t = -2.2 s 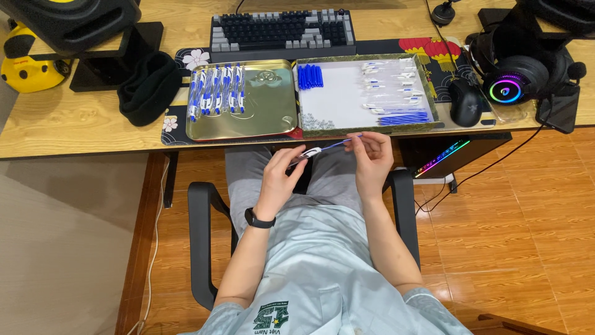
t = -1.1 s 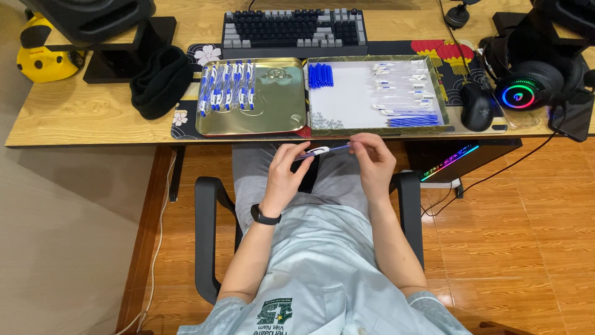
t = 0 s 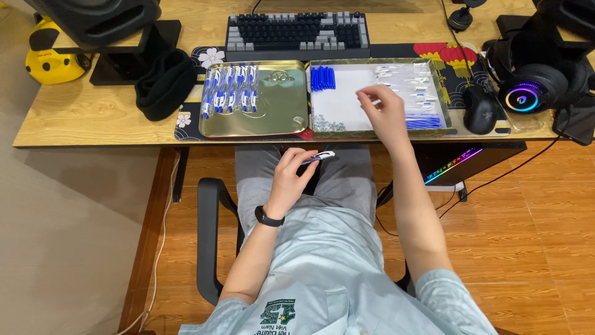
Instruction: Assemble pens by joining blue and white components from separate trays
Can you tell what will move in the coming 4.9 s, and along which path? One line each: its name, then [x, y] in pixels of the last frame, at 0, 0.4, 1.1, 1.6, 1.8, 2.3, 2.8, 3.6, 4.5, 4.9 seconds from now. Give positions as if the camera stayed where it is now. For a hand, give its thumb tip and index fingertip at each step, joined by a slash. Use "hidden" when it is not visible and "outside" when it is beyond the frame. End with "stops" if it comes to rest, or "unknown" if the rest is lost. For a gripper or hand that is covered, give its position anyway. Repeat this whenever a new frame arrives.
blue pen plunger: hidden hidden hidden hidden hidden [395, 77] [407, 103] [403, 126] [338, 148] [325, 154]
right hand: [359, 95]/[358, 93] [336, 95]/[336, 80] [336, 83]/[334, 78] [343, 71]/[332, 72] [341, 67]/[336, 67] [395, 88]/[390, 75] [399, 116]/[400, 108] [405, 130]/[406, 128] [348, 146]/[347, 138] [331, 153]/[331, 146]

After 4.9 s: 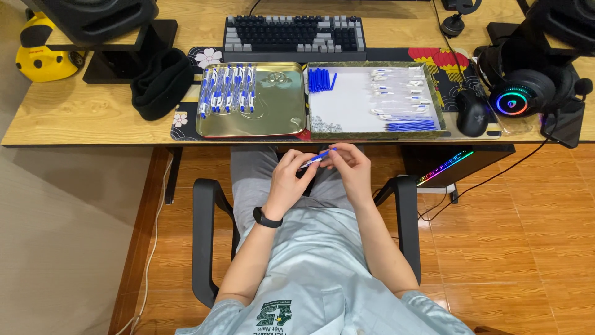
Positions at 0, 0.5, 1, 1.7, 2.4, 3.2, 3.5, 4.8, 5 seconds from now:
blue pen plunger: [324, 154] [329, 152] [326, 153] [324, 157] [325, 158] [337, 150] [334, 153] hidden hidden
left hand: [316, 163]/[316, 156] [315, 161]/[315, 155] [315, 161]/[314, 155] [315, 161]/[311, 159] [316, 163]/[312, 161] [307, 162]/[309, 150] [302, 159]/[306, 153] [299, 153]/[301, 149] [300, 153]/[301, 148]
right hand: [330, 152]/[330, 145] [338, 149]/[337, 143] [336, 151]/[335, 144] [329, 157]/[328, 151] [328, 158]/[328, 151] [337, 152]/[336, 146] [340, 152]/[334, 149] [345, 149]/[332, 146] [344, 149]/[332, 145]

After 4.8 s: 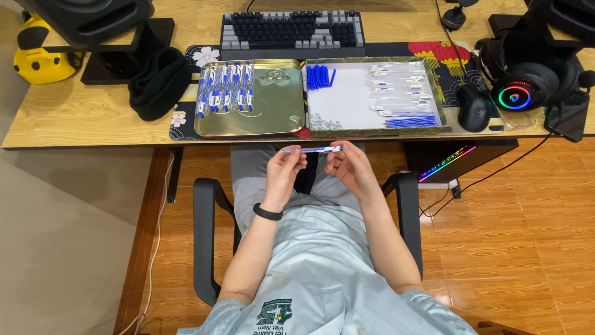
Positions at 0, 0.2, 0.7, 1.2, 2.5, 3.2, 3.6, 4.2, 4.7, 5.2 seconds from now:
left hand: [298, 151]/[300, 147] [299, 151]/[300, 146] [294, 149]/[295, 146] [295, 150]/[297, 148] [304, 153]/[303, 154] [307, 155]/[310, 148] [308, 157]/[311, 149] [293, 149]/[290, 138] [314, 161]/[321, 152] [313, 159]/[318, 149]
right hand: [345, 147]/[332, 144] [344, 146]/[332, 142] [337, 152]/[327, 149] [338, 152]/[329, 150] [340, 151]/[331, 148] [340, 147]/[317, 145] [342, 146]/[317, 144] [353, 142]/[330, 145] [347, 146]/[326, 150] [348, 145]/[324, 144]

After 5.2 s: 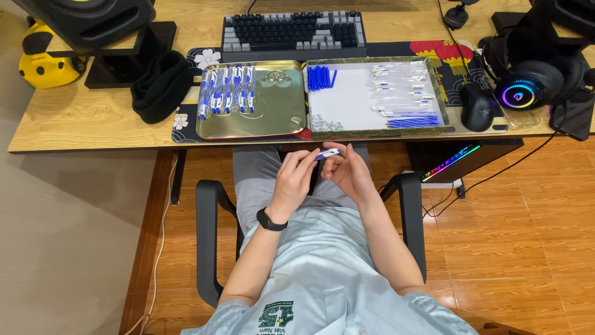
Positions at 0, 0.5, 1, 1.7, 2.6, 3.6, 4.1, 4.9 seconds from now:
clear pen barrel with white clip: [319, 157] [310, 149] [280, 114] [272, 88] hidden [257, 88] stops
left hand: [313, 160]/[318, 150] [304, 155]/[307, 143] [272, 130]/[280, 116] [272, 99]/[272, 97] [282, 91]/[273, 80] [321, 165]/[327, 161] [324, 169]/[330, 165] [326, 171]/[331, 168]
right hand: [349, 145]/[325, 145] [347, 144]/[328, 148] [337, 150]/[325, 148] [337, 149]/[327, 149] [338, 149]/[327, 149] [479, 103]/[474, 98] [467, 110]/[480, 93] [468, 107]/[481, 91]

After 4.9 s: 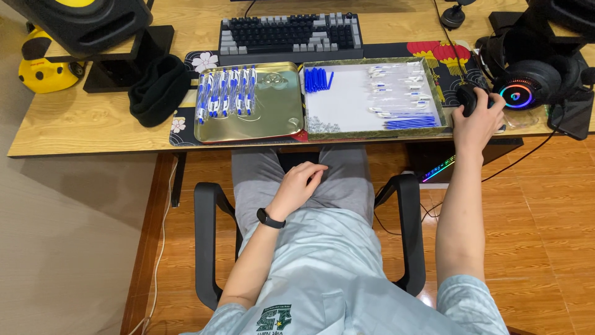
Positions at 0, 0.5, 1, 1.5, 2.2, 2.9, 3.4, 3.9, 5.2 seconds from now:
black computer mouse: [469, 101] [468, 101] [455, 99] [450, 92] [448, 87] [458, 96] stops
clear pen barrel with white clip: hidden hidden hidden hidden hidden hidden [398, 102] [323, 164] [305, 180]
left hand: [320, 173]/[326, 170] [320, 173]/[326, 170] [319, 173]/[324, 170] [316, 173]/[322, 170] [313, 173]/[317, 171] [315, 173]/[318, 171] [315, 171]/[321, 167] [319, 169]/[317, 155] [312, 164]/[315, 165]
right hand: [464, 108]/[476, 91] [463, 109]/[478, 90] [453, 107]/[466, 85] [447, 97]/[459, 79] [454, 83]/[450, 87] [396, 119]/[396, 115] [395, 107]/[394, 101] [328, 165]/[325, 162] [323, 103]/[323, 104]

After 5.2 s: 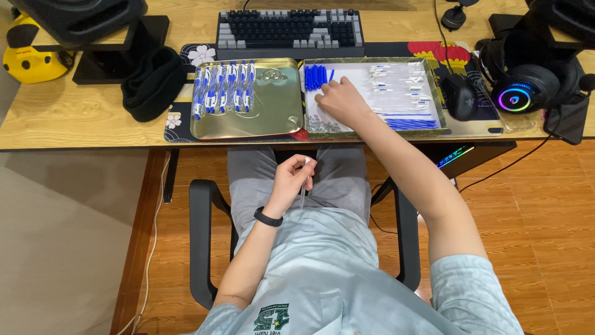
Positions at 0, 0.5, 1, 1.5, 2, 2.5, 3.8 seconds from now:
clear pen barrel with white clip: [305, 179] [304, 165] [301, 160] [303, 161] [302, 162] stops
left hand: [312, 163]/[315, 163] [309, 158]/[315, 152] [308, 158]/[309, 147] [311, 160]/[311, 148] [310, 158]/[309, 149] [311, 160]/[308, 152] [301, 154]/[299, 138]
right hand: [324, 101]/[323, 102] [333, 100]/[335, 98] [320, 136]/[313, 133] [315, 150]/[311, 149] [316, 151]/[312, 149] [313, 152]/[310, 150] [374, 109]/[375, 109]

